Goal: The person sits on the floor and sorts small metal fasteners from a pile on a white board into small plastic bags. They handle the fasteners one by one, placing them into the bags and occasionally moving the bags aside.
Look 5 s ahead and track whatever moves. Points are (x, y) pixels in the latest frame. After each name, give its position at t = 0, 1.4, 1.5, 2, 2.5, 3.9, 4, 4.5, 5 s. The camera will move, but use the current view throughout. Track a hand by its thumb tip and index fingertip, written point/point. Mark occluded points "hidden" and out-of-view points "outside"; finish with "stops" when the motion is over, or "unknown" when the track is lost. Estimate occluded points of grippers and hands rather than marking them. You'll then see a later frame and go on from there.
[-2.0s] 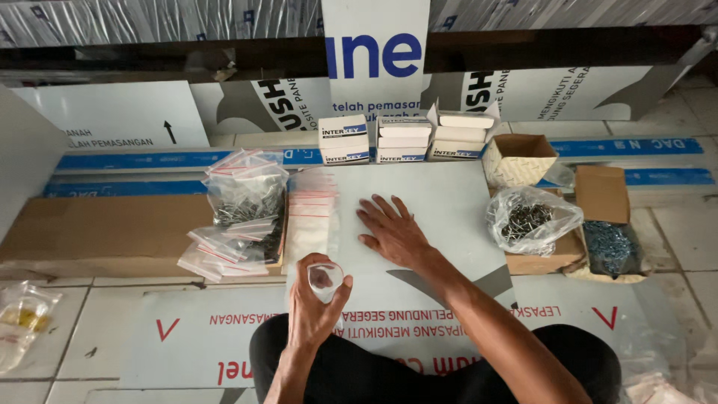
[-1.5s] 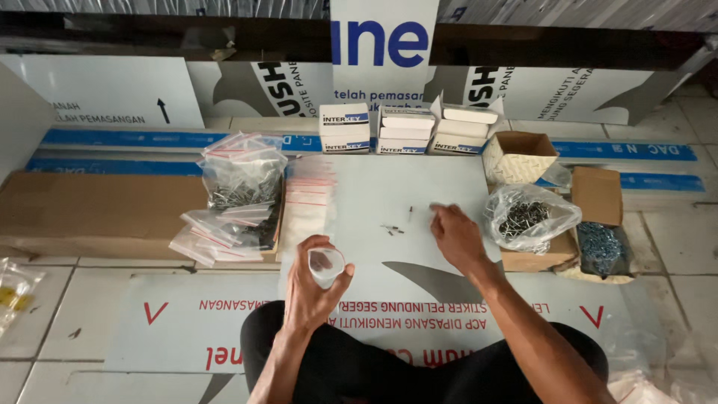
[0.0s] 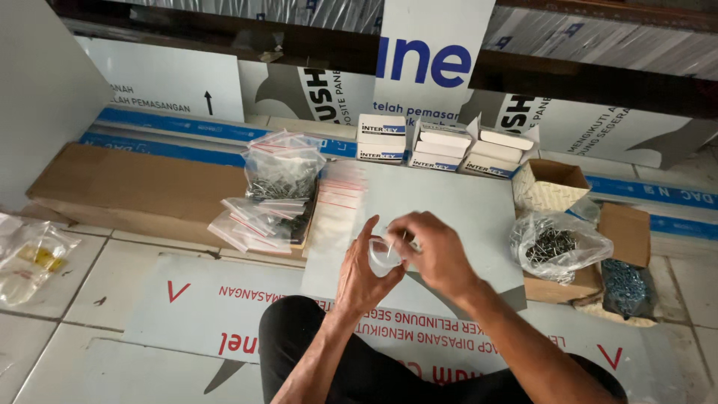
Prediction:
small clear zip bag: (383, 256) (368, 249) (370, 249) (381, 253) (390, 227) (365, 241) (363, 240) stops
left hand: (406, 268)/(375, 217) (393, 256)/(359, 209) (395, 254)/(360, 210) (401, 263)/(375, 212) (411, 251)/(386, 198) (390, 251)/(365, 214) (388, 249)/(363, 213) (383, 248)/(358, 212) (383, 250)/(357, 214)
right hand: (388, 236)/(386, 231) (421, 230)/(420, 227) (421, 234)/(427, 239) (388, 250)/(391, 249) (404, 232)/(395, 224) (532, 249)/(550, 248) (524, 255)/(546, 255) (518, 252)/(539, 244) (522, 257)/(533, 253)

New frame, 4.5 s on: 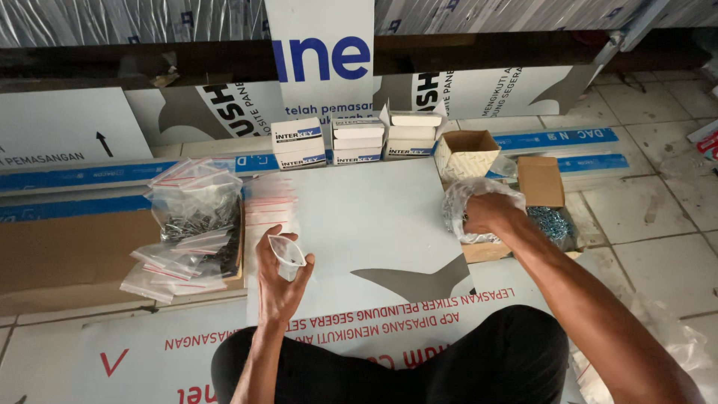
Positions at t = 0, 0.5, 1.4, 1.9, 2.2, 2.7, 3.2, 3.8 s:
small clear zip bag: (287, 257) (286, 258) (277, 258) (269, 266) (267, 267) (268, 269) (276, 269) (277, 269)
large clear bag of rivets: (479, 210) (476, 209) (476, 212) (445, 207) (420, 218) (390, 228) (392, 230) (403, 227)
left hand: (314, 258)/(279, 229) (314, 261)/(279, 230) (305, 258)/(271, 229) (294, 263)/(255, 234) (291, 266)/(252, 236) (293, 269)/(253, 238) (301, 271)/(261, 237) (300, 271)/(261, 236)
right hand: (449, 224)/(467, 211) (453, 227)/(463, 220) (471, 262)/(500, 194) (455, 238)/(465, 192) (452, 232)/(437, 198) (421, 241)/(403, 198) (410, 254)/(401, 210) (421, 244)/(416, 208)

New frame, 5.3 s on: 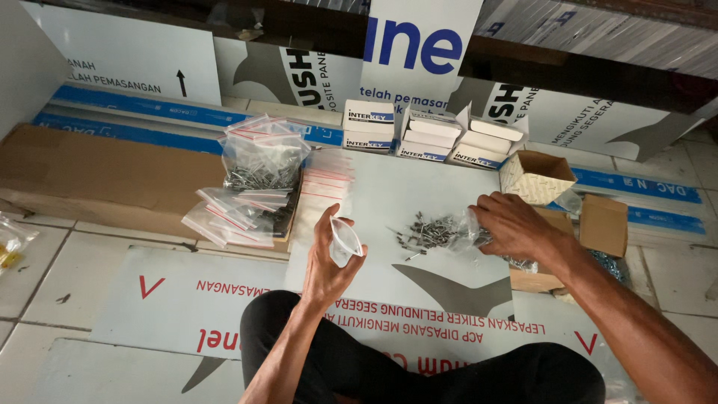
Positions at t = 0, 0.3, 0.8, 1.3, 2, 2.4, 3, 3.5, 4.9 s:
large clear bag of rivets: (473, 233) (476, 234) (477, 235) (481, 236) (481, 237) (489, 234) (492, 240) (494, 240) (519, 236)
right hand: (485, 246)/(484, 226) (487, 247)/(490, 229) (486, 247)/(486, 226) (490, 248)/(485, 228) (489, 248)/(484, 226) (493, 248)/(494, 225) (510, 252)/(501, 230) (514, 252)/(502, 230) (553, 236)/(527, 218)

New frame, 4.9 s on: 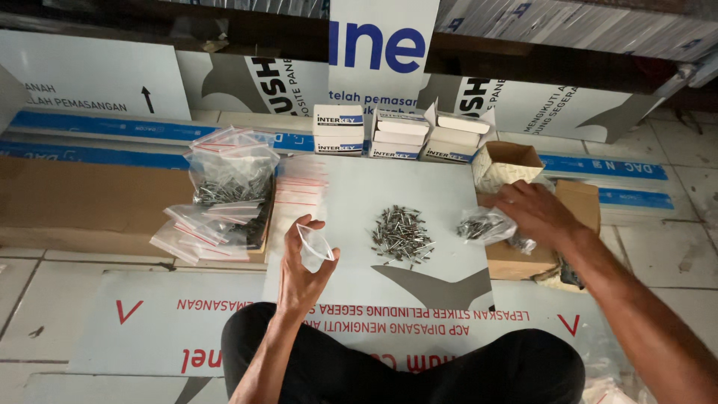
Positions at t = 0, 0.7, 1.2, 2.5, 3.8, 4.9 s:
small clear zip bag: (314, 247) (318, 247) (324, 244) (339, 246) (347, 240) (315, 224)
left hand: (337, 252)/(308, 217) (339, 254)/(313, 218) (346, 252)/(317, 213) (361, 257)/(336, 215) (362, 252)/(343, 210) (291, 212)/(328, 185)
right hand: (524, 224)/(498, 208) (504, 254)/(496, 177) (421, 248)/(414, 222) (420, 236)/(412, 222) (358, 220)/(357, 211) (419, 243)/(415, 230)

